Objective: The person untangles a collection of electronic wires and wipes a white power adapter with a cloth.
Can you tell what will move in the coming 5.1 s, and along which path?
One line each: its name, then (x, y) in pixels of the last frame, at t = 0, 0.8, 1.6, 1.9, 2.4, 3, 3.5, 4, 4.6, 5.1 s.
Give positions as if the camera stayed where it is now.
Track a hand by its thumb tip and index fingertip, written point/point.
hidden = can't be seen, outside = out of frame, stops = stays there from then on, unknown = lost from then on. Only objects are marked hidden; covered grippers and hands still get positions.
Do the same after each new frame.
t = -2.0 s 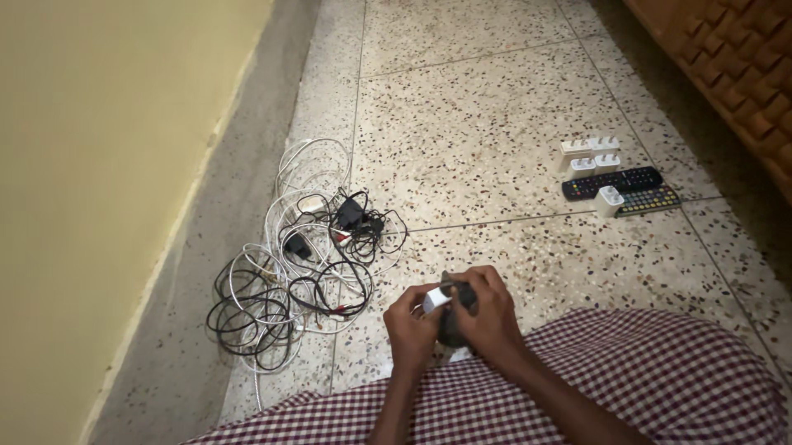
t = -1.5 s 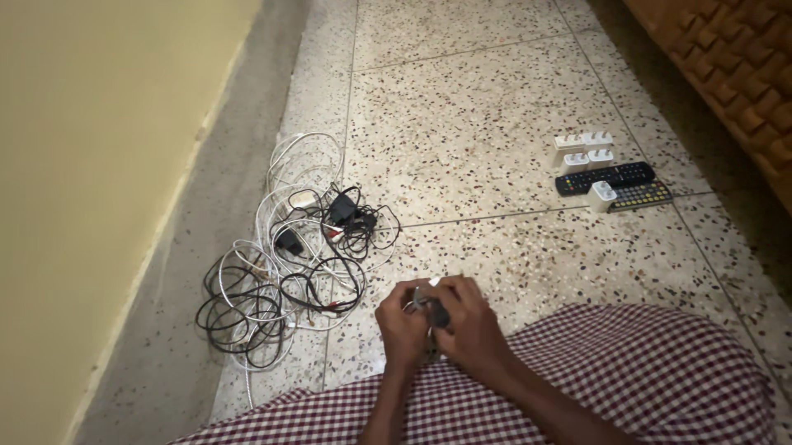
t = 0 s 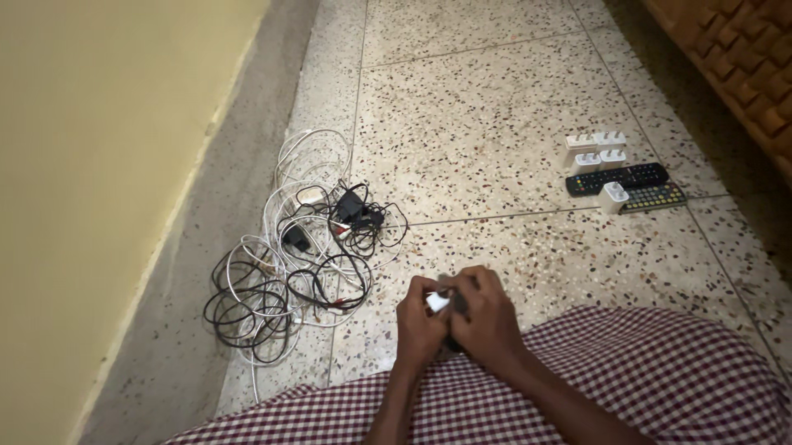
white power adapter: (437, 300) (442, 296) (449, 293) (457, 300) (462, 297) (436, 286) (437, 288) (437, 293) (445, 292) (448, 290)
dark green cloth: (453, 318) (472, 317) (465, 324) (469, 328) (473, 326) (457, 324) (458, 325) (460, 327) stops
left hand: (450, 302)/(437, 291) (457, 300)/(442, 289) (454, 302)/(450, 284) (457, 311)/(459, 290) (465, 308)/(464, 288) (437, 293)/(431, 274) (447, 296)/(440, 279) (448, 299)/(443, 281) (453, 303)/(448, 283) (447, 296)/(438, 276)
right hand: (459, 309)/(452, 283) (480, 272)/(478, 265) (468, 286)/(462, 277) (470, 285)/(465, 277) (475, 280)/(471, 273) (459, 288)/(455, 281) (462, 292)/(456, 282) (460, 290)/(455, 281) (465, 283)/(462, 275) (466, 285)/(460, 279)

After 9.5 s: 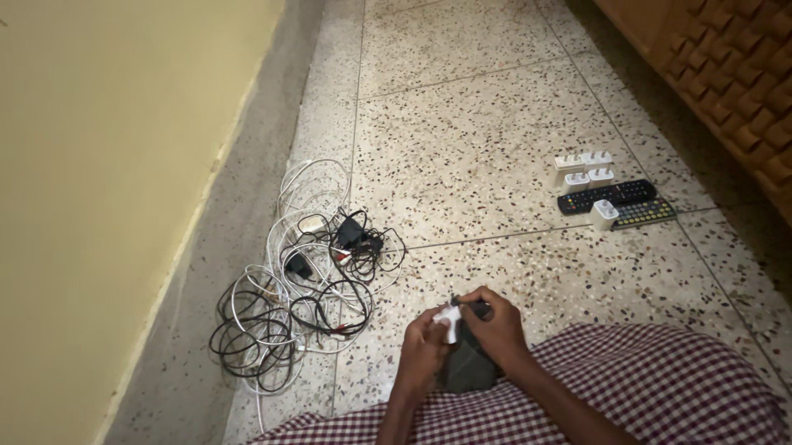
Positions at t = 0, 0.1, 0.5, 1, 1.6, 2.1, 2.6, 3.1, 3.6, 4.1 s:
white power adapter: (448, 323) (445, 320) (437, 323) (438, 324) (420, 316) (420, 319) (433, 314) (441, 311) (449, 312) (440, 310)
dark green cloth: (468, 354) (466, 356) (460, 366) (475, 320) (443, 347) (474, 326) (456, 342) stops
left hand: (446, 321)/(452, 311) (440, 319)/(447, 309) (432, 320)/(436, 306) (430, 314)/(441, 305) (428, 318)/(428, 303) (411, 301)/(410, 300) (441, 313)/(443, 301) (444, 312)/(451, 304) (449, 313)/(448, 294) (442, 312)/(440, 295)
right hand: (461, 307)/(463, 300) (459, 310)/(459, 304) (446, 326)/(447, 318) (503, 280)/(498, 275) (446, 324)/(444, 312) (481, 292)/(489, 281) (454, 310)/(457, 302) (460, 310)/(466, 303) (465, 304)/(470, 297) (455, 309)/(457, 300)

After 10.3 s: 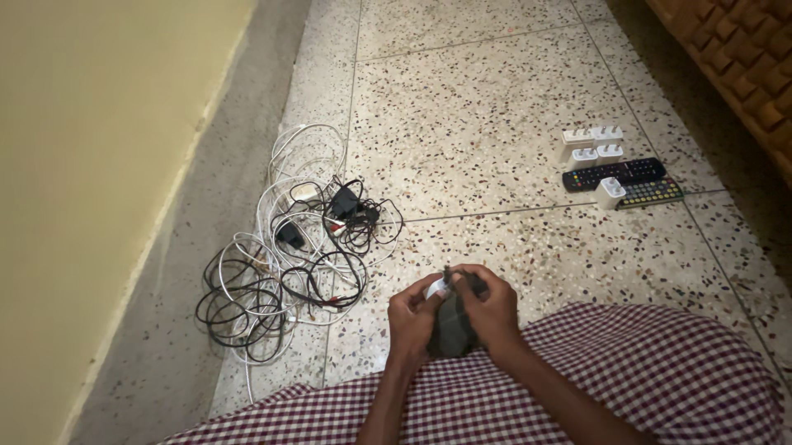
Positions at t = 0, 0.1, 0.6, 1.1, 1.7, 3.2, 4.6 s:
right hand: (456, 277)/(455, 273) (460, 275)/(456, 271) (451, 280)/(452, 272) (444, 296)/(441, 279) (447, 294)/(443, 277) (473, 276)/(464, 275) (456, 286)/(457, 272)

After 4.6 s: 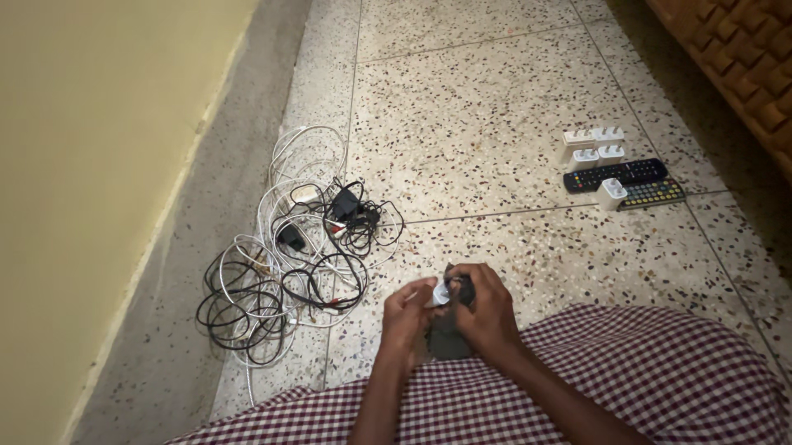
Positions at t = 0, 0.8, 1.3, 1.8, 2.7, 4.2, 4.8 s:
left hand: (433, 284)/(437, 282) (445, 293)/(428, 270) (432, 293)/(420, 283) (437, 293)/(432, 276) (442, 295)/(440, 271) (435, 290)/(433, 290) (433, 291)/(423, 281)
right hand: (456, 288)/(457, 274) (457, 283)/(463, 268) (458, 282)/(461, 272) (459, 283)/(465, 275) (456, 287)/(454, 290) (454, 292)/(457, 290) (455, 284)/(459, 280)

